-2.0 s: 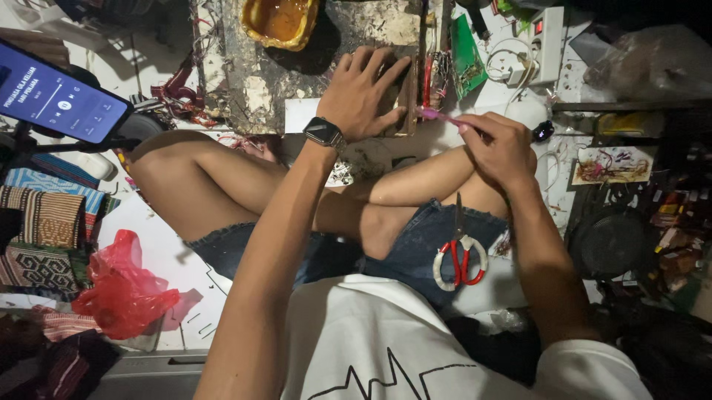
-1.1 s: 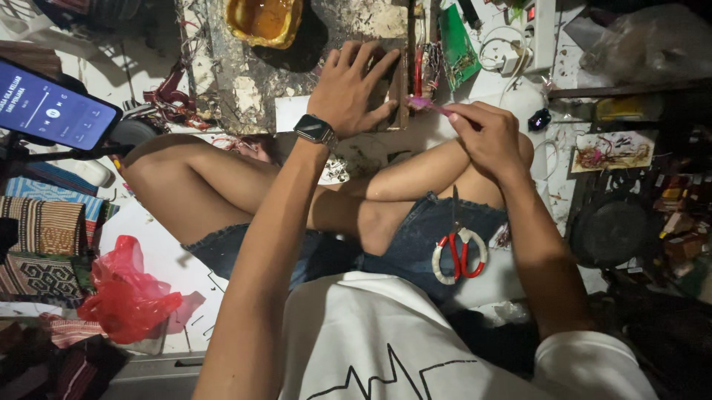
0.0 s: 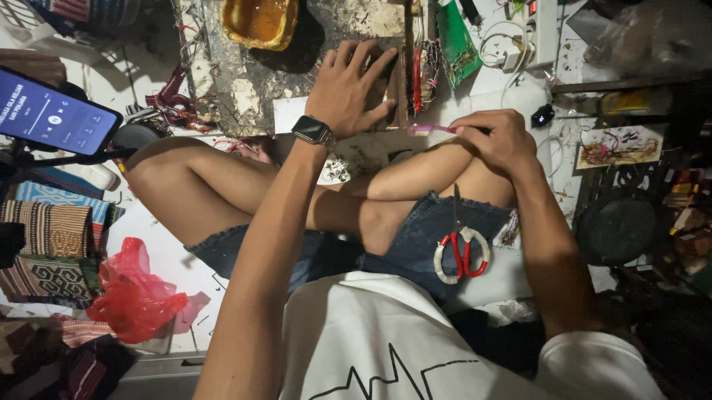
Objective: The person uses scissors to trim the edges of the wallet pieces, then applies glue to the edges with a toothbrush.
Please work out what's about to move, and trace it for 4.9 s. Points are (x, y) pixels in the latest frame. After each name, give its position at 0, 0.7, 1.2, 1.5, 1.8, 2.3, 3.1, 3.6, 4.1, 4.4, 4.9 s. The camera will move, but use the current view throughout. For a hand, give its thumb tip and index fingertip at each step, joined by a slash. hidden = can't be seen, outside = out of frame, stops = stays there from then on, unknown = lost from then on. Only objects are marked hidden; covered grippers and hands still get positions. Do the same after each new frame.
pink toothbrush: (445, 129) (453, 100) (442, 120) (440, 109) (447, 120) (440, 69) (440, 111) (491, 137) (571, 116) stops
brown leather strip: (393, 87) (393, 87) (393, 87) (393, 87) (393, 87) (393, 87) (393, 87) (393, 87) (393, 87) (397, 84) (425, 101)
left hand: (394, 99)/(393, 47) (395, 100)/(394, 47) (395, 101)/(393, 48) (395, 102)/(393, 47) (394, 101)/(393, 46) (394, 99)/(392, 47) (394, 98)/(394, 47) (393, 99)/(390, 46) (352, 53)/(394, 29) (379, 52)/(391, 38) (407, 69)/(409, 63)
right hand: (460, 129)/(451, 129) (465, 107)/(456, 99) (458, 121)/(447, 118) (455, 114)/(446, 106) (462, 122)/(453, 118) (454, 75)/(448, 65) (457, 112)/(446, 109) (499, 141)/(482, 139) (573, 120)/(561, 110) (578, 119)/(567, 109) (574, 121)/(559, 111)

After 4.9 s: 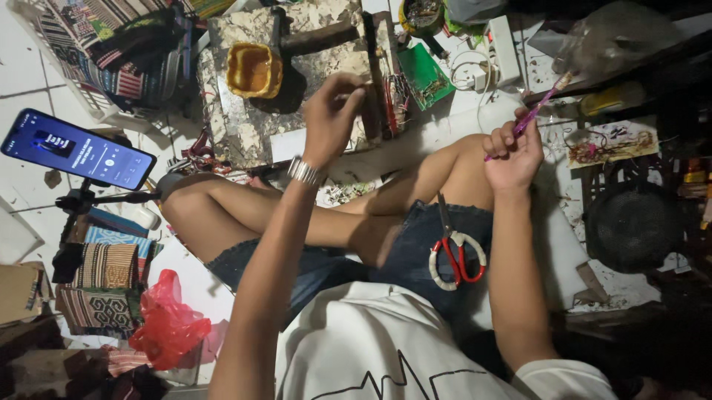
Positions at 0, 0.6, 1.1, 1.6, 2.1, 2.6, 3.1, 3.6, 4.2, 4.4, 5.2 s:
pink toothbrush: (532, 113) (424, 159) (404, 163) (365, 168) (348, 189) (359, 187) (359, 186) (356, 184) (357, 180) (354, 182) (425, 146)
brown leather strip: (372, 109) (349, 159) (338, 164) (263, 208) outside (87, 193) (101, 187) (86, 187) (106, 179) (101, 181) hidden
left hand: (362, 90)/(363, 86) (316, 141)/(314, 134) (324, 167)/(321, 158) (264, 202)/(261, 208) outside (89, 188)/(93, 196) (97, 181)/(103, 187) (89, 184)/(93, 190) (110, 182)/(98, 177) (104, 185)/(92, 181) (121, 280)/(155, 280)
right hand: (532, 119)/(517, 113) (386, 189)/(405, 183) (366, 186)/(386, 186) (344, 202)/(358, 197) (342, 211)/(350, 206) (355, 207)/(360, 203) (355, 204)/(361, 203) (353, 205)/(358, 203) (355, 205)/(360, 200) (351, 205)/(357, 201) (409, 163)/(417, 163)

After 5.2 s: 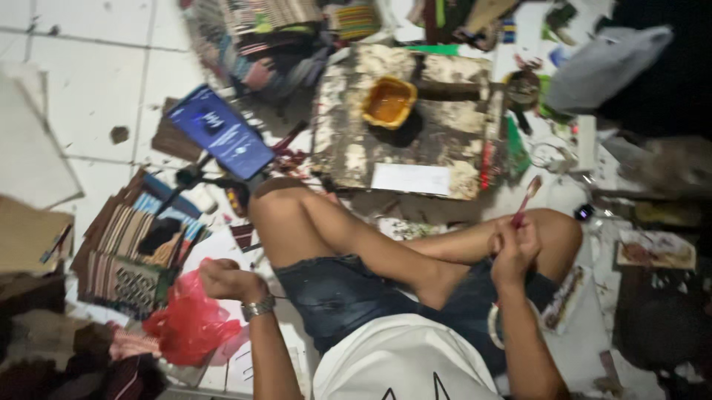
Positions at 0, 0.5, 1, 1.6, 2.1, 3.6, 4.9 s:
pink toothbrush: (522, 209) (583, 198) (582, 197) (579, 193) (584, 197) (512, 164) (352, 144)
yellow glue pot: (388, 102) (388, 102) (388, 102) (372, 78) stops
left hand: (195, 262)/(226, 270) (301, 210)/(302, 236) (416, 132)/(362, 85) (400, 111)/(340, 67) (361, 150)/(321, 127) (376, 199)/(374, 194) (365, 152)/(362, 150)
right hand: (501, 220)/(508, 222) (561, 204)/(557, 207) (558, 205)/(557, 206) (557, 205)/(558, 209) (561, 209)/(559, 209) (512, 172)/(498, 172) (608, 77)/(601, 69)

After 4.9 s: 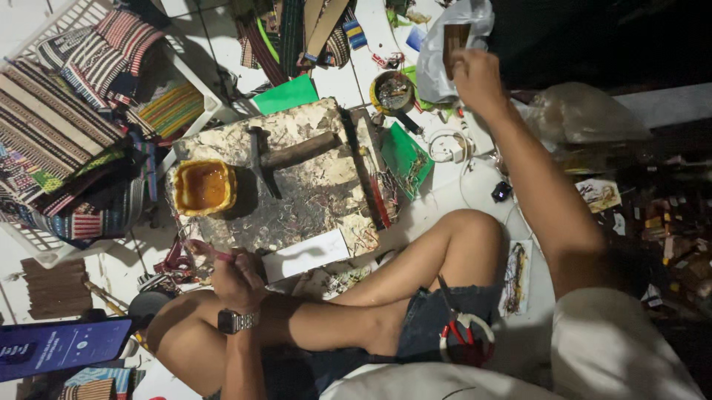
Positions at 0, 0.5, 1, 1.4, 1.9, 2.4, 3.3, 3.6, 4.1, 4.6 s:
pink toothbrush: (220, 256) (221, 251) (223, 246) (221, 241) (225, 238) (220, 238) (217, 235) stops
bundle of brown leather strips: (455, 42) (454, 35) (476, 26) outside (320, 123) (304, 130) (305, 138) (297, 138) (298, 148) (299, 151)
right hand: (460, 64)/(451, 57) (447, 48)/(466, 29) (473, 41)/(478, 33) outside (332, 110)/(293, 103) (301, 143)/(284, 138) (295, 155)/(273, 143) (288, 154)/(268, 142) (318, 139)/(291, 116) (293, 132)/(282, 131)

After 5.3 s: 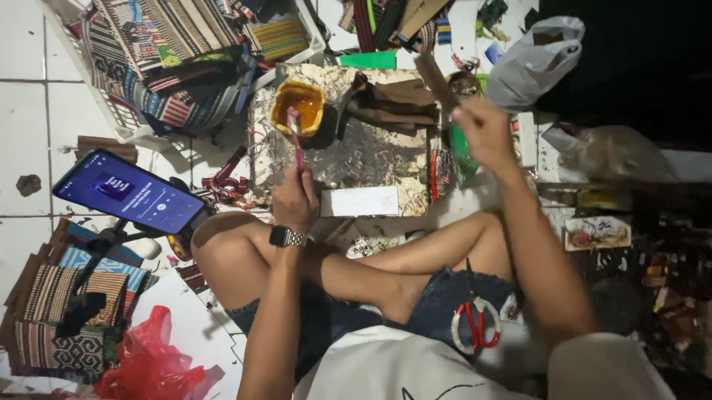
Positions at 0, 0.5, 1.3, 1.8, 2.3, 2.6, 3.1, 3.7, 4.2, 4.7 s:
pink toothbrush: (298, 150) (297, 149) (435, 226) (453, 213) (456, 215) (459, 218) (462, 217) (443, 207) (444, 205) (449, 205)
brown leather strip: (439, 86) (419, 179) (419, 179) (419, 179) (413, 178) (418, 177) (426, 181) (429, 190) (429, 183) (429, 181)
left hand: (307, 172)/(305, 169) (304, 171)/(301, 166) (414, 254)/(416, 245) (411, 175)/(401, 171) (406, 160)/(400, 162) (410, 156)/(409, 149) (425, 163)/(424, 161) (431, 169)/(426, 160) (418, 159)/(424, 153) (418, 165)/(425, 152)
right hand: (455, 111)/(453, 119) (428, 199)/(433, 194) (415, 254)/(408, 236) (432, 222)/(436, 216) (437, 227)/(438, 219) (441, 229)/(441, 222) (444, 228)/(446, 218) (425, 214)/(424, 216) (428, 207)/(429, 220) (428, 207)/(435, 222)

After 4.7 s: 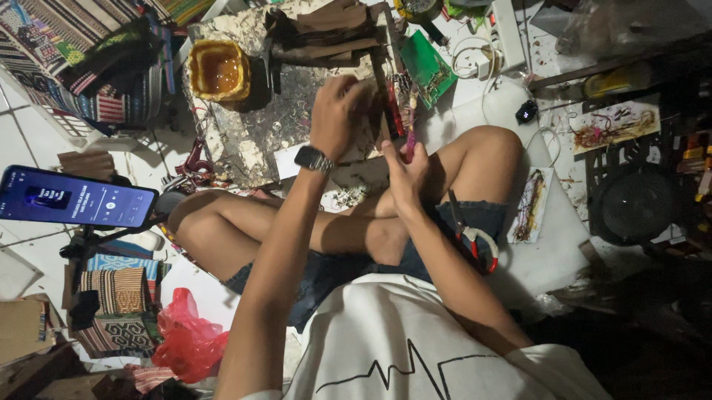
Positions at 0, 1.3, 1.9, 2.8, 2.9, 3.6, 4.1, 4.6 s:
pink toothbrush: (411, 136) (401, 104) (378, 117) (249, 67) (241, 66) (417, 70) (416, 91) (416, 96)
left hand: (366, 99)/(368, 82) (381, 135)/(365, 88) (375, 142)/(359, 96) (356, 134)/(349, 126) (358, 130)/(355, 123) (375, 134)/(366, 92) stops
right hand: (388, 143)/(400, 157) (379, 122)/(407, 113) (391, 133)/(382, 112) (272, 88)/(263, 80) (271, 86)/(261, 78) (437, 80)/(431, 75) (431, 96)/(422, 91) (430, 102)/(423, 96)

